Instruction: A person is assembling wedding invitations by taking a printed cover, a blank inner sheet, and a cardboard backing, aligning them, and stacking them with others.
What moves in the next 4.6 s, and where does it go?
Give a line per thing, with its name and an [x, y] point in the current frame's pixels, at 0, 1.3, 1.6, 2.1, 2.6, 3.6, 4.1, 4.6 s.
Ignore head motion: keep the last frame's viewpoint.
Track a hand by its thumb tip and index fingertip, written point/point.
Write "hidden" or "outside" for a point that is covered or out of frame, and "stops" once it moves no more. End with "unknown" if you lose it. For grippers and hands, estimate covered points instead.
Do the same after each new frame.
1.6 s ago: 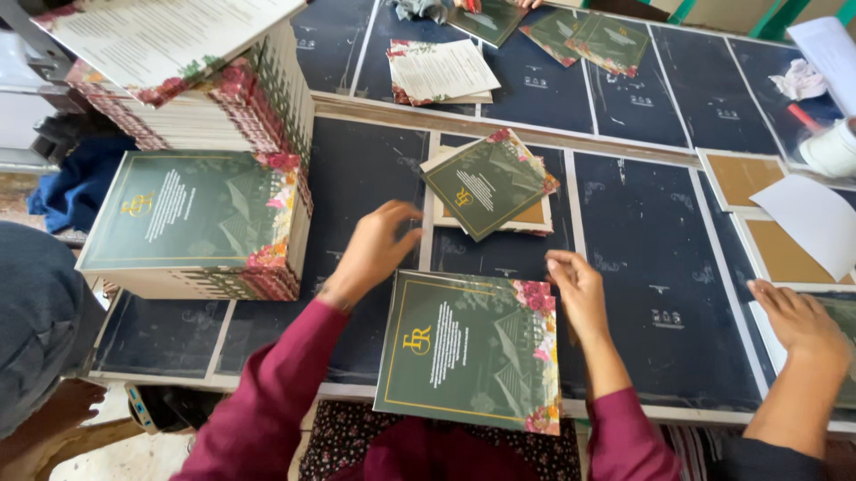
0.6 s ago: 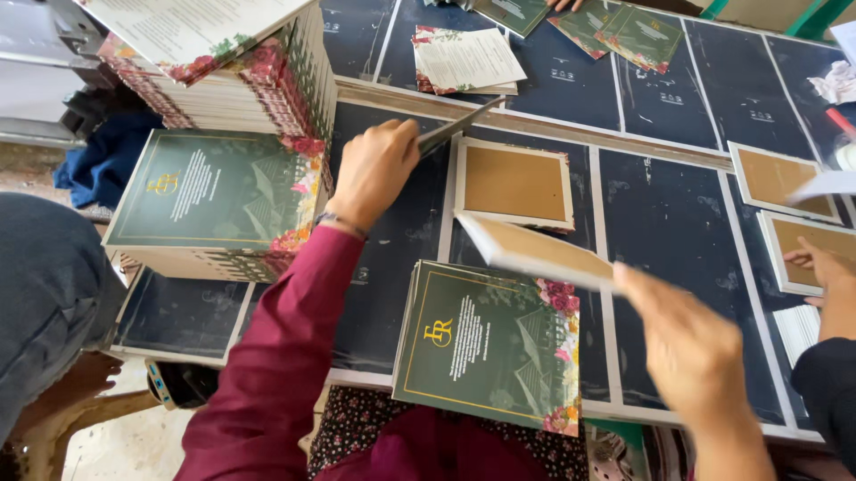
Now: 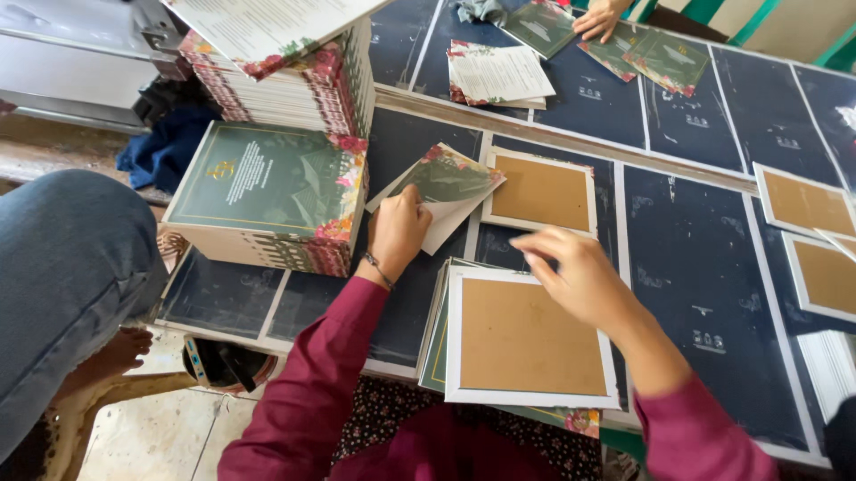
green floral cover sheet: [439, 180] [643, 288] [695, 309] [555, 316] [530, 321] [512, 331] [510, 331] [519, 338]
green floral cover sheet: [449, 220] [410, 204] stops
left hand: [419, 207]/[415, 206] [498, 413]/[474, 320] [460, 393]/[451, 362] [455, 336]/[443, 339] [447, 349]/[435, 344] [434, 353]/[424, 346] [433, 353]/[422, 348] [443, 323]/[445, 287]
right hand: [528, 253]/[512, 243] [722, 376]/[741, 345] [753, 409]/[778, 388] [622, 398]/[636, 381] [610, 388]/[625, 381] [594, 405]/[601, 392] [590, 406]/[594, 391] [597, 410]/[595, 374]

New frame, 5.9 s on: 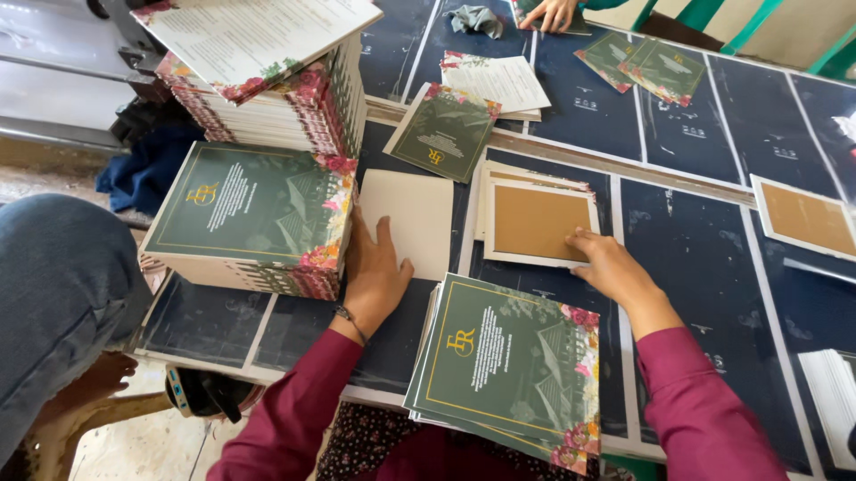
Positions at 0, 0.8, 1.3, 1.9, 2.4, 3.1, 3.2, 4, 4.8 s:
white-edged cardboard backing: [540, 224] [589, 291] [506, 430] [506, 430] hidden hidden hidden hidden hidden
green floral cover sheet: [408, 223] [428, 234] [441, 203] [558, 322] [541, 364] [543, 370] [527, 365] [522, 365] [507, 368]
left hand: [403, 260]/[385, 218] [384, 293]/[397, 261] [384, 198]/[389, 210] [432, 359]/[418, 357] [436, 403]/[433, 401] [442, 412]/[434, 402] [429, 410]/[421, 401] [425, 411]/[406, 396] [438, 337]/[442, 298]
right hand: [577, 272]/[566, 241] [681, 338]/[670, 303] [580, 445]/[575, 403] [626, 408]/[640, 398] [626, 430]/[633, 421] [623, 432]/[632, 423] [606, 423]/[616, 417] [593, 424]/[617, 422] [593, 421]/[596, 388]

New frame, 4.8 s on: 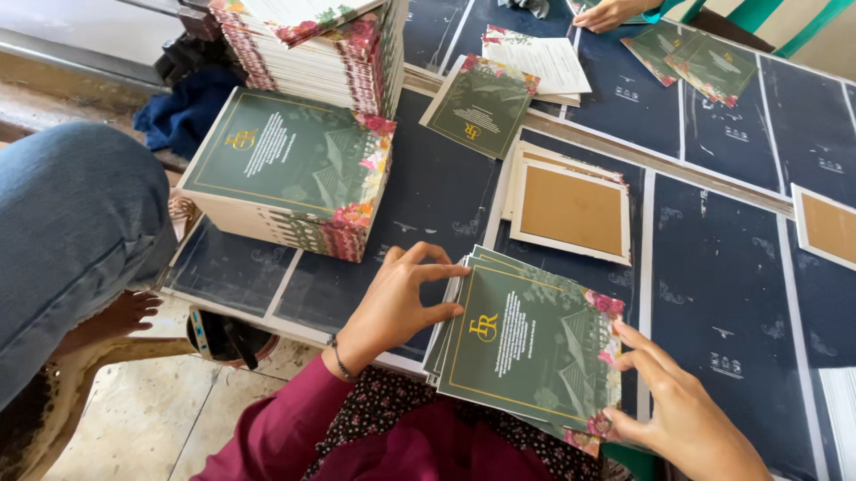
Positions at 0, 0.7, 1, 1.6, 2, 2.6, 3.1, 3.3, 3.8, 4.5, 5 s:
white-edged cardboard backing: [572, 211] [580, 204] [602, 207] [643, 276] [552, 344] [557, 357] [557, 357] [557, 357] [557, 357] [557, 357] hidden
green floral cover sheet: [481, 106] [481, 106] [481, 106] [481, 106] [485, 102] [507, 66] [512, 191] [469, 146] [516, 126] [606, 302] [580, 343]
green floral cover sheet: hidden hidden hidden hidden hidden hidden [523, 225] [493, 186] [474, 192] stops
left hand: [462, 311]/[469, 272] [473, 373]/[455, 279] [485, 382]/[456, 295] [459, 228]/[462, 221] [492, 161]/[494, 164] [485, 97]/[485, 97] [521, 199]/[512, 193] [452, 87]/[463, 100] [467, 48]/[463, 66] [488, 329]/[476, 333] [464, 356]/[459, 357]
right hand: [606, 412]/[613, 381] [598, 252]/[592, 221] [646, 246]/[641, 231] [709, 340]/[709, 321] [535, 436]/[554, 395] [627, 353]/[618, 340] [539, 211]/[541, 196] [550, 202]/[554, 189] [557, 189]/[543, 194] [671, 393]/[680, 377] [657, 430]/[659, 415]

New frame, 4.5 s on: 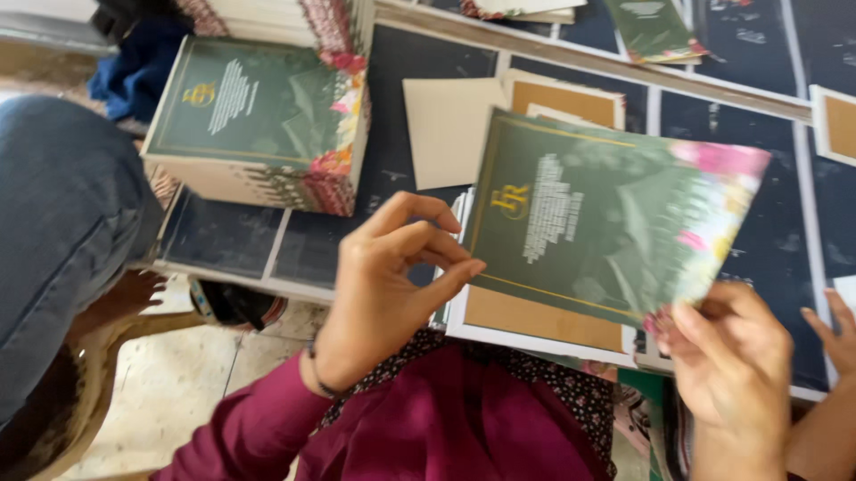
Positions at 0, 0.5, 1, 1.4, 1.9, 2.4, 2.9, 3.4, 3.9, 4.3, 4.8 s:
white-edged cardboard backing: [568, 120] [568, 120] [568, 120] [568, 120] [568, 120] [568, 120] [568, 120] [568, 120] [596, 154] [689, 119] [583, 274]
green floral cover sheet: [609, 224] [585, 273] [586, 276] [549, 278] [549, 279] [559, 277] [547, 294] [535, 298] [536, 289] [536, 289] hidden
green floral cover sheet: [449, 131] [449, 131] [449, 131] [449, 131] [449, 131] [449, 131] [449, 131] [449, 131] [468, 125] [467, 119] [477, 78]
left hand: [480, 262]/[466, 267] [465, 296]/[460, 298] [465, 300]/[463, 293] [450, 303]/[451, 301] [449, 307]/[452, 301] [452, 302]/[467, 271] [474, 260]/[482, 224] [467, 260]/[476, 228] [444, 190]/[430, 127] [428, 182]/[436, 158] [409, 44]/[419, 49]
right hand: [681, 313]/[691, 297] [667, 352]/[669, 337] [661, 353]/[669, 337] [631, 346]/[650, 341] [624, 345]/[645, 345] [635, 342]/[639, 302] [621, 331]/[622, 258] [617, 294]/[625, 271] [608, 225]/[604, 197] [756, 195]/[744, 173] [587, 384]/[605, 335]

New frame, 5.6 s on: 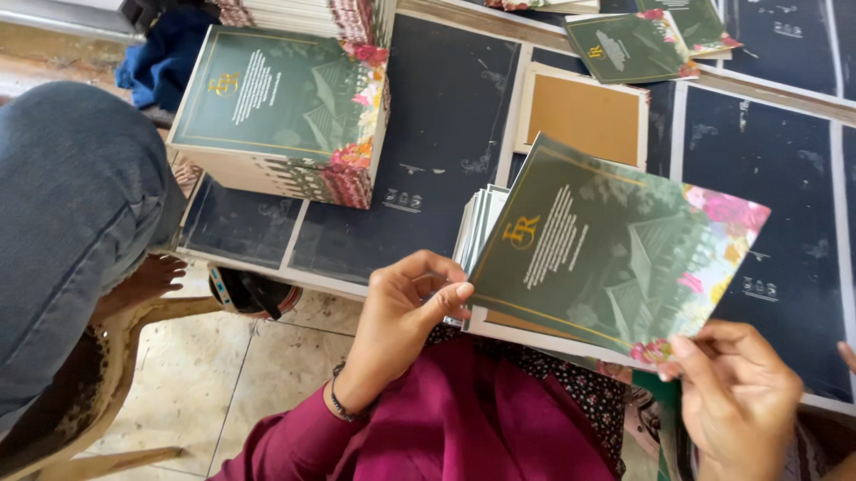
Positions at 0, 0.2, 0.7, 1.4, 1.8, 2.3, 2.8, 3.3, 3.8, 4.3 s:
green floral cover sheet: [613, 254] [605, 273] [594, 274] [568, 278] [566, 276] [568, 279] [566, 281] stops
left hand: [471, 287]/[463, 288] [476, 305]/[469, 311] [479, 304]/[475, 302] [465, 306]/[461, 309] [463, 306]/[460, 307] [481, 307]/[483, 262] [490, 254]/[497, 219] [485, 258]/[496, 223] [481, 259]/[494, 218] [442, 255]/[445, 243]
right hand: [677, 344]/[691, 333] [692, 352]/[698, 341] [683, 346]/[685, 337] [644, 342]/[659, 339] [643, 342]/[655, 337] [653, 348]/[658, 294] [641, 330]/[653, 309] [641, 279]/[652, 236] [640, 278]/[648, 239] [581, 172]/[591, 131]

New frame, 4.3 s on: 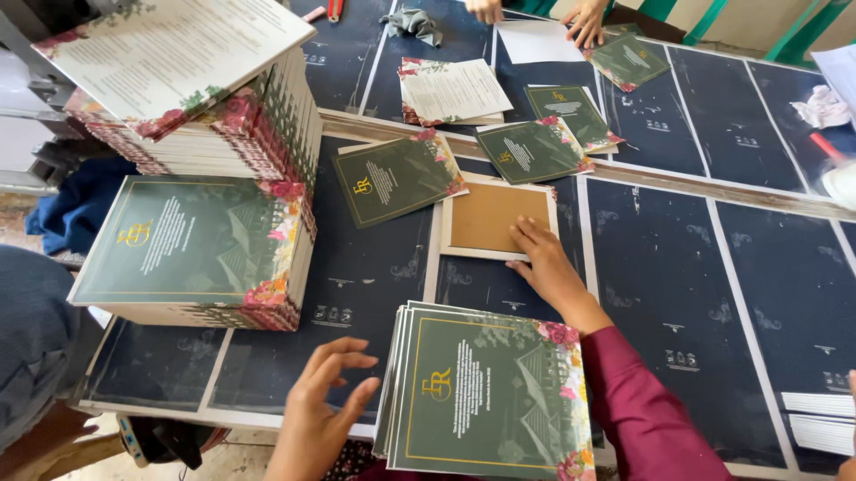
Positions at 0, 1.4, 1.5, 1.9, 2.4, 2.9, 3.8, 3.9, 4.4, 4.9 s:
white-edged cardboard backing: [499, 219] [488, 395] [487, 400] [491, 384] [509, 390] [488, 422] [471, 427] [475, 423] [485, 402] [493, 384]
stack of assembled invitations: [487, 397] [487, 397] [487, 397] [487, 385] [497, 385] [516, 362] [491, 376] [498, 377] [509, 402] [493, 386]
left hand: [371, 380]/[375, 366] [376, 360]/[403, 344] [394, 359]/[408, 367] [434, 350]/[392, 336] [450, 350]/[416, 328] [427, 407]/[417, 269] [427, 432]/[386, 299] [424, 423]/[407, 310] [408, 466]/[399, 336] [410, 390]/[390, 398]
right hand: [509, 264]/[511, 227] outside/[505, 456] outside/[558, 435] [557, 359]/[559, 383] [560, 374]/[554, 361] [576, 424]/[589, 366] [519, 441]/[577, 333] [530, 424]/[572, 342] [537, 448]/[597, 469] [567, 417]/[574, 433]

